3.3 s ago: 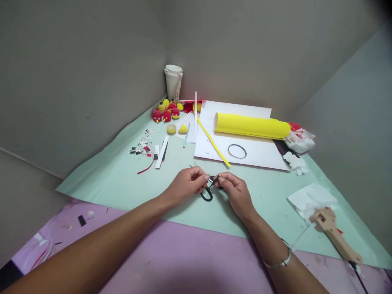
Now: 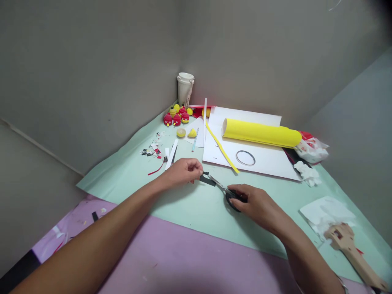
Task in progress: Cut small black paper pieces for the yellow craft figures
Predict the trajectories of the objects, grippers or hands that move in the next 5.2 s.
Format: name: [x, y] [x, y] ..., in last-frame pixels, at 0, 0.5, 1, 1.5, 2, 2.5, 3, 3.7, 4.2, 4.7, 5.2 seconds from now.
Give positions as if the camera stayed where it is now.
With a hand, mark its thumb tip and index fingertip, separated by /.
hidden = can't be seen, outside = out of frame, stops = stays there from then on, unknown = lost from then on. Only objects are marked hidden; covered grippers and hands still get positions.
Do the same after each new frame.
black-handled scissors: [225, 190] [231, 191] [229, 197] [226, 202] [226, 204] [227, 204] [226, 205] stops
small black paper piece: [206, 173] [206, 176] [202, 178] [199, 188] [199, 190] [198, 189] [197, 193] stops
left hand: [202, 175]/[202, 176] [201, 178]/[202, 179] [197, 179]/[198, 180] [193, 185]/[195, 187] [194, 187]/[195, 189] [193, 187]/[194, 189] [193, 191]/[193, 192] stops
right hand: [232, 200]/[226, 190] [235, 197]/[227, 189] [235, 204]/[225, 197] [234, 210]/[223, 202] [234, 211]/[223, 204] [235, 211]/[224, 205] [234, 214]/[224, 208] stops

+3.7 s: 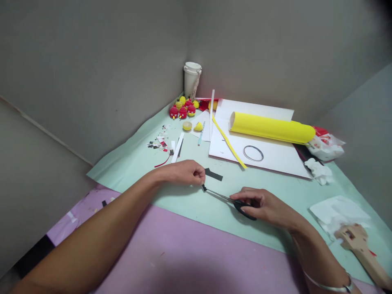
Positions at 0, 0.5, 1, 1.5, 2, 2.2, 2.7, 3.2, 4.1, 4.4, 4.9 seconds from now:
black-handled scissors: [233, 201] [233, 201] [233, 201] [233, 202] [233, 201] [233, 201] [234, 200] [234, 198] [229, 184] [228, 184] [235, 183]
small black paper piece: [204, 188] [204, 188] [204, 188] [204, 189] [204, 188] [204, 188] [205, 187] [206, 184] [215, 157] [215, 157] [207, 163]
left hand: [200, 185]/[201, 186] [200, 184]/[201, 187] [200, 185]/[202, 187] [200, 185]/[202, 187] [200, 184]/[202, 187] [200, 184]/[202, 187] [200, 183]/[202, 186] [201, 181]/[202, 183] [212, 159]/[210, 160] [213, 159]/[211, 162] [202, 165]/[202, 166]
right hand: [241, 209]/[230, 203] [241, 210]/[230, 203] [241, 210]/[229, 203] [241, 210]/[229, 202] [241, 209]/[229, 201] [241, 209]/[229, 201] [242, 208]/[229, 199] [242, 206]/[230, 197] [233, 193]/[225, 180] [230, 193]/[223, 181] [240, 193]/[231, 184]

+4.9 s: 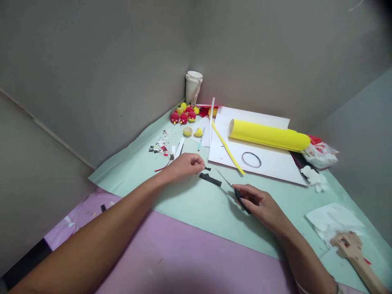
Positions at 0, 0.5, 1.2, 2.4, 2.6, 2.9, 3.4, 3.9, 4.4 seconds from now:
black-handled scissors: [234, 189] [231, 202] [229, 206] [229, 208] [229, 209] [229, 208] [230, 207] [231, 205] [233, 204]
small black paper piece: [208, 169] [204, 186] [202, 192] [202, 195] [202, 195] [202, 195] [203, 194] [204, 192] [205, 190]
left hand: [203, 170]/[203, 171] [199, 184]/[200, 185] [196, 189]/[198, 192] [196, 191]/[197, 194] [196, 192]/[198, 194] [196, 192]/[198, 194] [197, 191]/[199, 193] [197, 189]/[200, 191] [199, 187]/[201, 189]
right hand: [239, 199]/[231, 190] [239, 210]/[227, 200] [238, 216]/[227, 207] [239, 218]/[226, 209] [238, 218]/[226, 209] [238, 218]/[226, 209] [239, 216]/[227, 207] [239, 214]/[228, 205] [241, 212]/[230, 204]

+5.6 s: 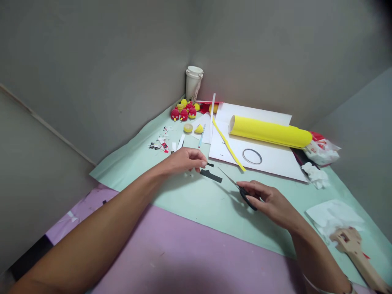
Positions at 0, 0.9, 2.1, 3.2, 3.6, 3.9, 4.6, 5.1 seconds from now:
black-handled scissors: [238, 187] [233, 186] [226, 184] stops
left hand: [205, 165]/[206, 166] [213, 165]/[212, 163] [216, 168]/[213, 170] [212, 168]/[209, 169] stops
right hand: [245, 196]/[236, 186] [238, 194]/[230, 184] [231, 195]/[224, 182] stops

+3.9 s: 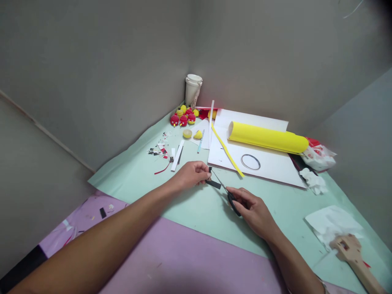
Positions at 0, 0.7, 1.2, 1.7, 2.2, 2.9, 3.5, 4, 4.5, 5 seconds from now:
black-handled scissors: [227, 192] [227, 192] [228, 192] [227, 193] [228, 193] [230, 188] [226, 203] stops
small black paper piece: [209, 170] [210, 169] [210, 169] [209, 169] [210, 170] [210, 168] [220, 179] [220, 183] [221, 184] [219, 186]
left hand: [212, 176]/[209, 175] [212, 176]/[209, 176] [211, 176]/[209, 176] [210, 176]/[208, 176] [210, 175]/[208, 175] [211, 174]/[208, 174] [220, 184]/[217, 184] [220, 188]/[217, 188] stops
right hand: [233, 202]/[224, 190] [233, 202]/[225, 190] [233, 202]/[225, 190] [233, 202]/[224, 191] [234, 201]/[226, 190] [236, 199]/[231, 185] [229, 182]/[226, 181] [223, 183]/[222, 187] [223, 185]/[222, 187] [222, 189]/[221, 190]

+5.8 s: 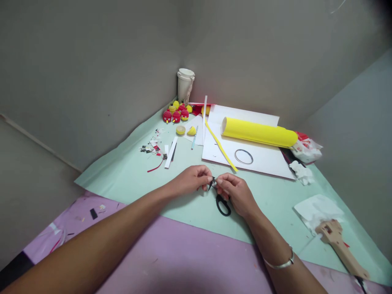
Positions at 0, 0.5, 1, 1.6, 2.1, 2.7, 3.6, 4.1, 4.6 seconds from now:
black-handled scissors: [219, 198] [219, 198] [219, 198] [219, 198] [216, 190] [222, 195] [224, 187] stops
small black paper piece: [213, 181] [213, 183] [212, 185] [211, 174] [201, 165] [197, 161] [201, 163] stops
left hand: [214, 180]/[211, 182] [214, 182]/[211, 185] [214, 185]/[209, 188] [214, 178]/[210, 180] [202, 168]/[200, 171] [198, 163]/[196, 167] [202, 165]/[200, 170] stops
right hand: [218, 181]/[217, 185] [215, 182]/[215, 185] [215, 185]/[212, 182] [215, 181]/[215, 183] [227, 202]/[219, 193] [231, 203]/[221, 193] [231, 199]/[221, 187] stops

